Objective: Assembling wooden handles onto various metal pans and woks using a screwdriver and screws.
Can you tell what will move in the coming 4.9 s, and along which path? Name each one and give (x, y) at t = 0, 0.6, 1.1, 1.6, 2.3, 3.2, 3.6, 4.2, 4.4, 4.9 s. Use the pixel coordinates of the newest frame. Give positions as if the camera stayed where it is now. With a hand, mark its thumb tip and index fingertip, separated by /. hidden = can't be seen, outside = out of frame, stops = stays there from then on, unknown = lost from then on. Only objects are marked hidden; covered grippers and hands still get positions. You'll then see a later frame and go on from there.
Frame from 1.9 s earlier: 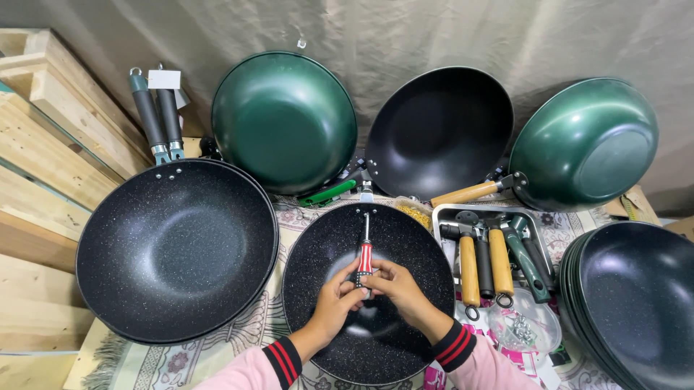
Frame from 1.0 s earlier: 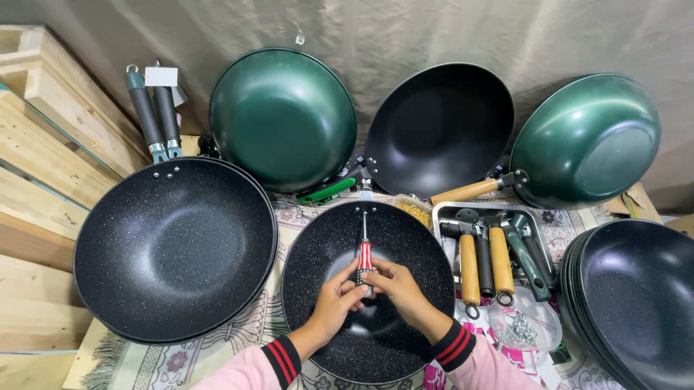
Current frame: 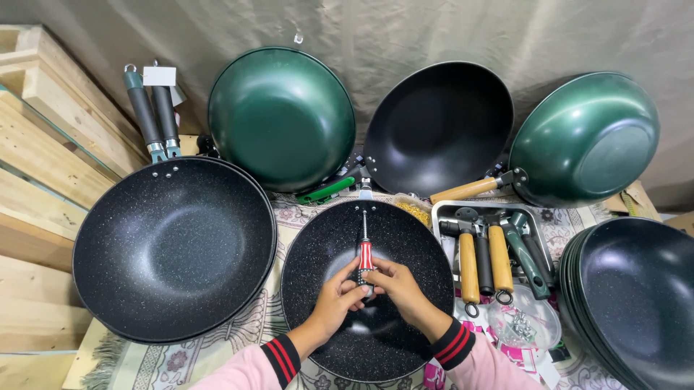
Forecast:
right hand: (364, 275)/(357, 258) (362, 278)/(359, 253) (366, 276)/(359, 252) (362, 278)/(372, 246) (366, 278)/(358, 252) (361, 276)/(358, 253) (360, 276)/(357, 255) (365, 274)/(362, 252) (361, 275)/(357, 253) (365, 271)/(363, 250)

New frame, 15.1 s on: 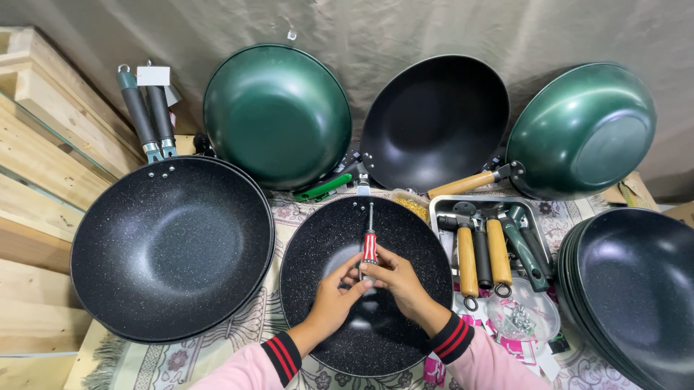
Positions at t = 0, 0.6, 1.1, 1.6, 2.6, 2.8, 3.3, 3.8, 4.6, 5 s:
red and white striped screwdriver: (370, 247) (371, 246) (372, 247) (372, 246) (457, 223) (471, 215) (451, 234) (448, 237) (448, 231) (448, 231)
black speckled wok with handle bracket: (365, 286) (365, 286) (365, 286) (365, 286) (365, 286) (365, 286) (365, 290) (364, 297) (356, 304) (359, 319)
left hand: (369, 283)/(364, 253) (367, 282)/(364, 252) (370, 286)/(364, 255) (371, 285)/(366, 252) (450, 274)/(447, 223) (463, 261)/(462, 221) (459, 284)/(455, 251) (427, 241)/(436, 233) (403, 228)/(399, 202) (418, 262)/(422, 226)
right hand: (362, 268)/(361, 247) (364, 265)/(364, 243) (365, 266)/(361, 250) (367, 264)/(367, 243) (444, 228)/(444, 220) (459, 218)/(466, 212) (447, 238)/(456, 241) (442, 238)/(452, 233) (429, 246)/(429, 244) (431, 238)/(422, 229)

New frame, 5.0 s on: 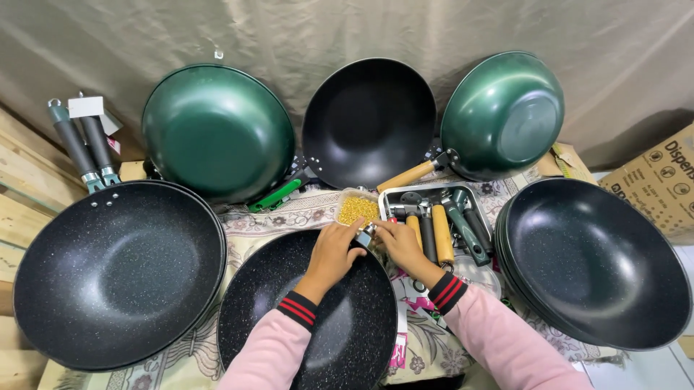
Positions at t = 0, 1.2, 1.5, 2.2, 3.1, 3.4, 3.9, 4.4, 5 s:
black cylindrical handle grip: (427, 238) (428, 225) (427, 222) (446, 206) (395, 227) (386, 232) (382, 229) (362, 254) (409, 214)
left hand: (365, 253)/(364, 219) (415, 237)/(417, 232) (411, 242)/(415, 232) (427, 240)/(425, 211) (375, 264)/(375, 239) (371, 271)/(375, 244) (377, 272)/(372, 250) (371, 267)/(366, 253) (356, 259)/(348, 230)
right hand: (376, 230)/(367, 222) (431, 263)/(423, 238) (426, 249)/(419, 238) (450, 216)/(449, 197) (409, 202)/(405, 196) (391, 210)/(386, 215) (386, 226)/(388, 192) (366, 267)/(359, 232) (413, 197)/(419, 197)

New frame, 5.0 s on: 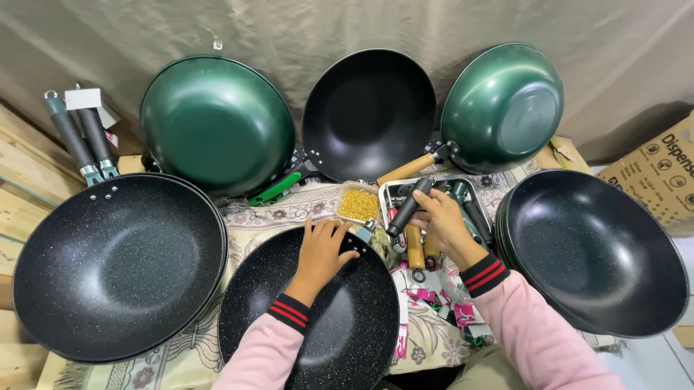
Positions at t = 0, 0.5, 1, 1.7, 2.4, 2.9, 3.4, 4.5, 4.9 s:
black speckled wok with handle bracket: (309, 313) (307, 330) (306, 330) (307, 330) (303, 330) stops
black cylindrical handle grip: (409, 207) (403, 210) (396, 211) (388, 212) (377, 214) (369, 213) stops
dark green pan handle: (471, 225) (471, 225) (471, 225) (471, 225) (471, 225) (459, 213) (449, 202) (442, 219) (442, 218)
left hand: (355, 253)/(348, 224) (351, 262)/(340, 249) (378, 246)/(363, 240) (375, 246)/(363, 238) (374, 239)/(359, 236) (371, 237)/(351, 227) (429, 242)/(426, 232) (430, 256)/(442, 230) (432, 261)/(447, 235)
right hand: (413, 189)/(418, 190) (407, 193)/(418, 184) (397, 201)/(419, 181) (390, 206)/(408, 185) (374, 223)/(397, 189) (433, 193)/(432, 181) (454, 202)/(451, 197) (448, 217)/(448, 204) (456, 218)/(464, 208)

